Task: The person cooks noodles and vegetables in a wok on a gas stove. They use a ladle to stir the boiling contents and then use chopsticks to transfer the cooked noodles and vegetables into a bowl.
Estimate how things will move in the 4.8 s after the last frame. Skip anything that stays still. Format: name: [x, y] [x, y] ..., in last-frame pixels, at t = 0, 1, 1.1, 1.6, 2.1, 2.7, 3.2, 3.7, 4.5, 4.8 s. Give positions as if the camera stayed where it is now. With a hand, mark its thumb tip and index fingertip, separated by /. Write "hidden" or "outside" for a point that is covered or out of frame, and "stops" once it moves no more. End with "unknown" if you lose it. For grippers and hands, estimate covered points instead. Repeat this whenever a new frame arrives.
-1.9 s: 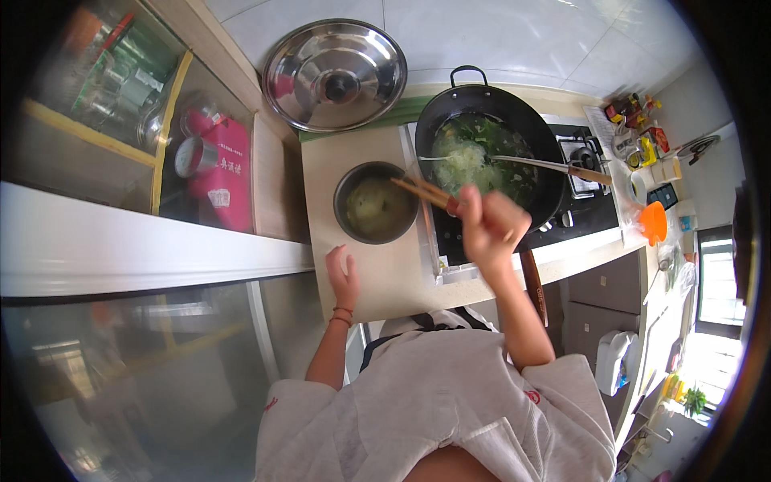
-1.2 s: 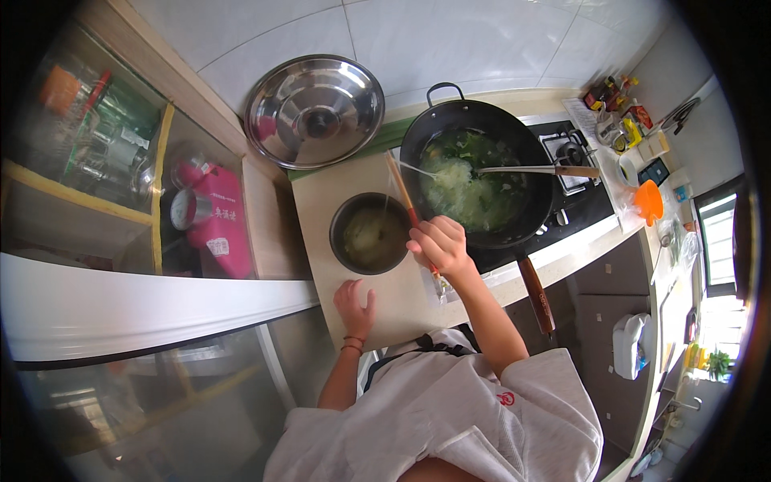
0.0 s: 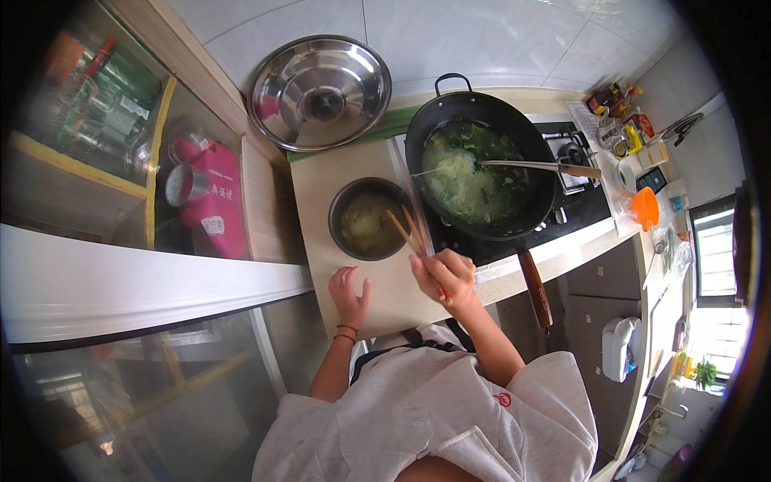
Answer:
wooden chopsticks with red ends: [420, 251] [390, 256] [399, 264] [500, 163] [488, 170] [521, 172] [522, 179] [505, 165] [463, 158] [454, 159]
clump of thin pale noodles: [453, 177] [453, 177] [453, 177] [453, 177] [453, 177] [479, 188] [498, 192] [488, 209] [446, 213] [428, 206]
left hand: [368, 281]/[358, 268] [366, 279]/[358, 269] [361, 280]/[356, 271] [353, 289]/[352, 285] [374, 349]/[371, 345] [373, 316]/[372, 314] [369, 297]/[369, 294] [366, 298]/[365, 295] [393, 302]/[390, 296] [387, 301]/[384, 296]
right hand: [416, 256]/[423, 263] [382, 278]/[394, 271] [391, 271]/[401, 272] [506, 153]/[509, 162] [487, 148]/[491, 167] [520, 165]/[524, 171] [511, 159]/[527, 167] [498, 130]/[506, 151] [460, 127]/[464, 144] [459, 129]/[459, 142]

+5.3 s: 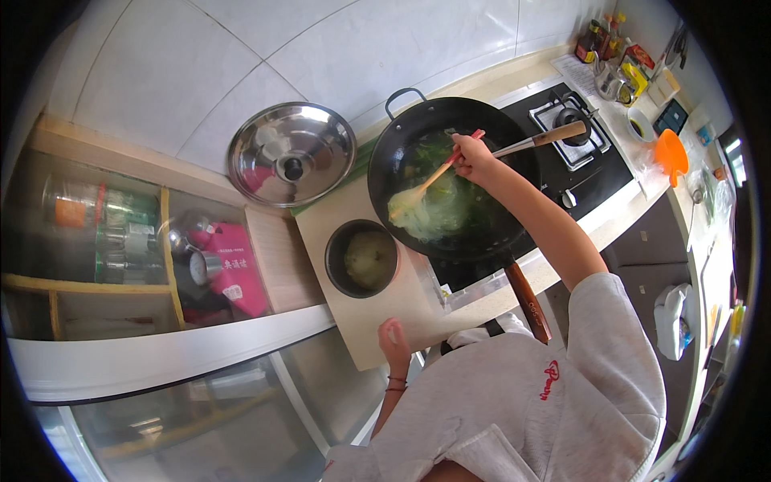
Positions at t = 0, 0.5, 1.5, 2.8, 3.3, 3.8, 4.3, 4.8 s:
wooden chopsticks with red ends: [446, 165] [471, 113] [479, 111] [378, 168] [363, 254] [390, 268] [368, 285] [400, 291]
clump of thin pale noodles: [407, 206] [425, 158] [430, 152] [348, 210] [363, 262] stops
left hand: [397, 324]/[395, 319] [389, 320]/[388, 314] stops
right hand: [453, 133]/[454, 145] [494, 79]/[498, 95] [508, 83]/[507, 97] [387, 111]/[394, 145] [361, 225]/[379, 251] [385, 281]/[393, 281] [370, 299]/[382, 302] [395, 301]/[398, 303]

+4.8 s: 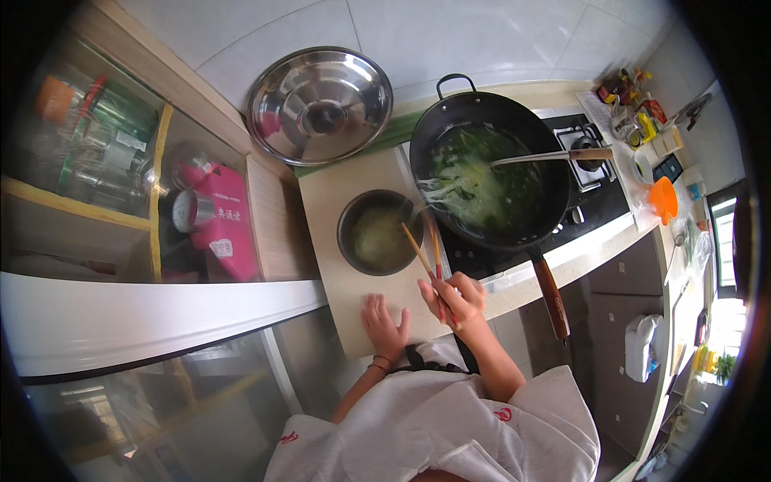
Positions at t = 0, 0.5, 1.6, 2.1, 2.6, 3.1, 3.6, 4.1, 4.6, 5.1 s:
wooden chopsticks with red ends: [434, 270] [388, 259] [383, 270] [403, 280] [421, 242] [390, 248] [423, 278] [413, 234] [416, 209] [378, 249]
right hand: [425, 281]/[431, 283] [387, 278]/[397, 275] [380, 294]/[392, 287] [403, 276]/[410, 287] [411, 257]/[421, 255] [384, 290]/[398, 270] [418, 277]/[426, 285] [403, 244]/[413, 246] [401, 241]/[421, 244] [370, 284]/[391, 280]

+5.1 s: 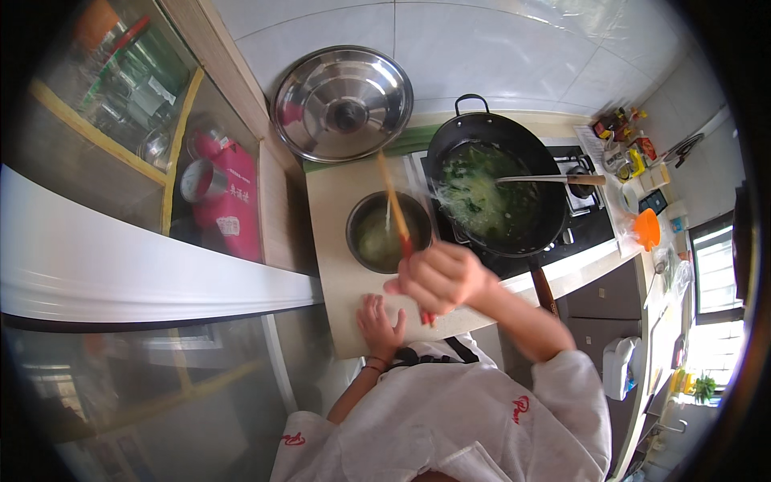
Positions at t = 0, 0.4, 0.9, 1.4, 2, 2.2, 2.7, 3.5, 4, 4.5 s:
wooden chopsticks with red ends: [405, 239] [434, 276] [429, 224] [456, 184] [422, 271] [435, 274] [410, 251] [516, 184] [533, 186] [515, 188]
right hand: [393, 272]/[415, 270] [434, 276]/[440, 285] [418, 237]/[430, 242] [441, 220]/[468, 227] [415, 264]/[424, 270] [434, 271]/[438, 274] [397, 253]/[402, 252] [522, 170]/[518, 178] [527, 171]/[531, 178] [511, 180]/[516, 191]

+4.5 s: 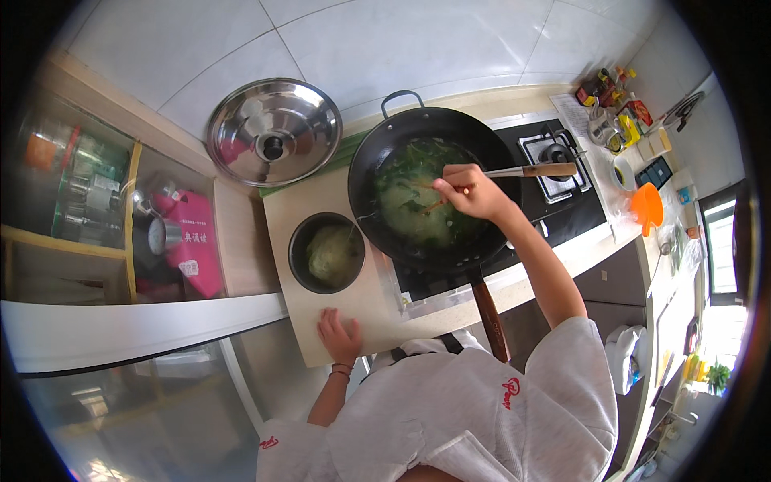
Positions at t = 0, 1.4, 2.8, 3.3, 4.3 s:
wooden chopsticks with red ends: [443, 195] [476, 182] [449, 206] [465, 173] [438, 192]
clump of thin pale noodles: [416, 211] [448, 208] [433, 223] [443, 218] [401, 233]
right hand: [435, 188]/[448, 197] [466, 171]/[486, 176] [444, 196]/[461, 197] [446, 166]/[465, 174] [440, 160]/[443, 177]

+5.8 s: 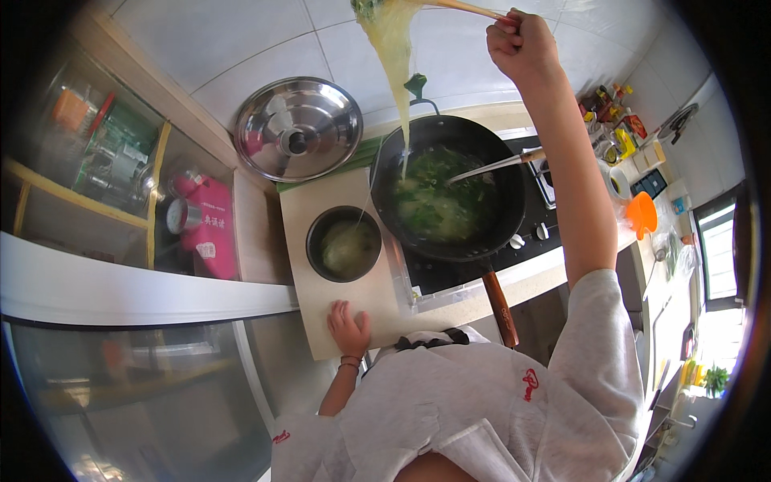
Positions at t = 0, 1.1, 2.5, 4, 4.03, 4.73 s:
wooden chopsticks with red ends: [476, 10] [376, 264] [362, 238] [370, 249] [371, 259] [370, 248]
clump of thin pale noodles: [389, 36] [345, 249] stops
right hand: [506, 18]/[517, 24] [375, 264]/[382, 272] [348, 258]/[370, 263] [366, 262]/[370, 260] [365, 266]/[370, 264] [359, 238]/[370, 243]

